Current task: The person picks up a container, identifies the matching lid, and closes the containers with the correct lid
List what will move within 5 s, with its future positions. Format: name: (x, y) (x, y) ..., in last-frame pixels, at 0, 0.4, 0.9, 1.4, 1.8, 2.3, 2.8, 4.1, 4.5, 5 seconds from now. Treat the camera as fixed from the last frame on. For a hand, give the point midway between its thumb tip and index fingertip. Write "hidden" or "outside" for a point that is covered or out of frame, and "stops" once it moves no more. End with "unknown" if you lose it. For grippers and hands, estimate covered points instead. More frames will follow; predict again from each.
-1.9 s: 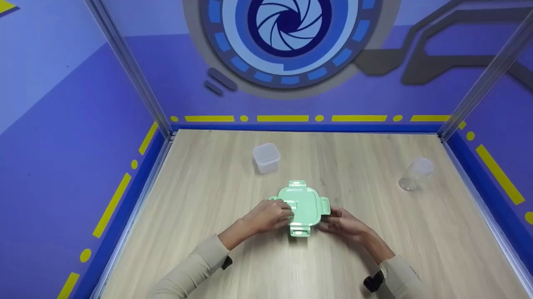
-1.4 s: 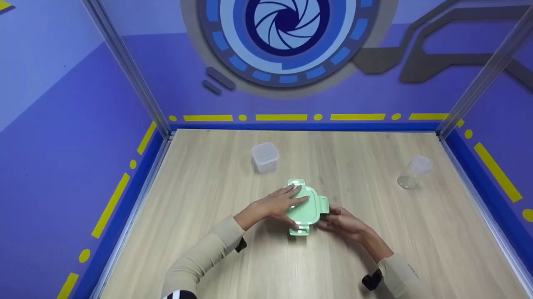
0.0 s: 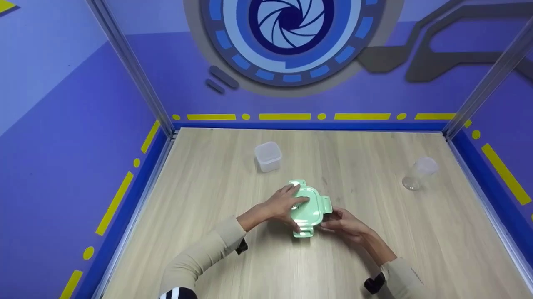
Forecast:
right hand: (322, 218) (325, 214) (336, 205) (331, 205) (321, 215) (321, 213) (321, 209) (317, 196) (317, 198) (319, 207)

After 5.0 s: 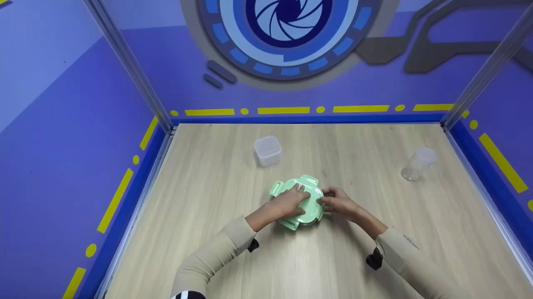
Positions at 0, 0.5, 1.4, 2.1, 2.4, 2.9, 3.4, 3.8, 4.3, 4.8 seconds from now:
right hand: (320, 200) (325, 185) (320, 190) (323, 198) (324, 196) (326, 199) (320, 204) (319, 202) (320, 202) (316, 204)

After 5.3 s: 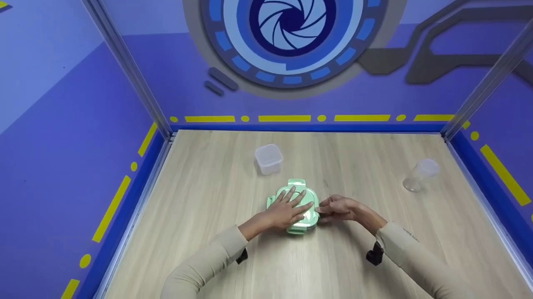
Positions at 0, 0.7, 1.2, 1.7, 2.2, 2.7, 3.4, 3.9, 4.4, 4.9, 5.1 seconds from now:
right hand: (317, 215) (320, 194) (316, 195) (323, 200) (318, 188) (320, 196) (329, 204) (330, 215) (331, 217) (333, 202) (330, 204)

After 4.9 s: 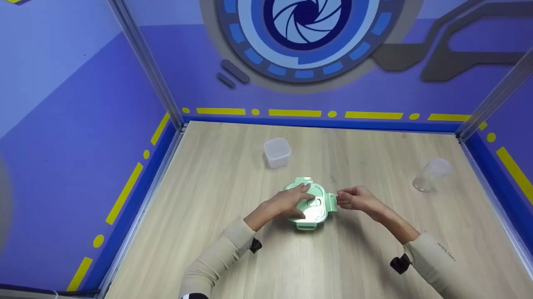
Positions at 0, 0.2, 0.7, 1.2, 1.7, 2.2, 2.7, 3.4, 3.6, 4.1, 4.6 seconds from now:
right hand: (339, 198) (336, 199) (327, 208) (323, 211) (326, 209) (320, 214) (320, 205) (325, 204) (328, 199) (325, 200) (323, 213)

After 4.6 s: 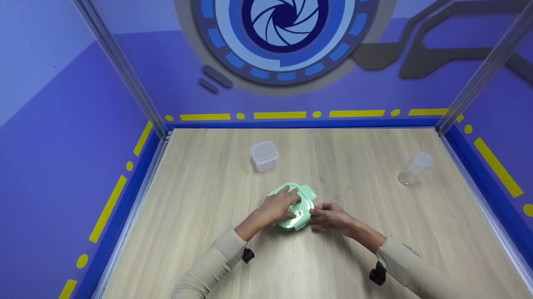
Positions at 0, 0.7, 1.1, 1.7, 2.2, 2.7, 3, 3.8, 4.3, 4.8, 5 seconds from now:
right hand: (314, 214) (310, 199) (311, 202) (316, 200) (308, 201) (310, 201) (309, 206) (305, 205) (307, 202) stops

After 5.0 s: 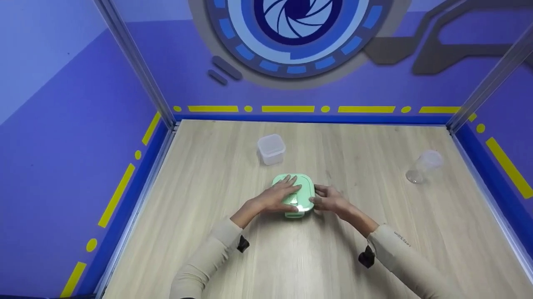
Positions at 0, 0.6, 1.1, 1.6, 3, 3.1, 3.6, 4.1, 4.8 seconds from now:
food container with mint-green clip lid: (293, 196) (294, 196) (295, 196) (309, 198) (328, 170) (331, 167) (333, 151) stops
left hand: (302, 200) (290, 194) (255, 184) (229, 189) (226, 197) stops
right hand: (313, 195) (314, 195) (317, 194) (331, 199) (348, 174) (351, 170) (354, 156) (354, 154) (353, 175)

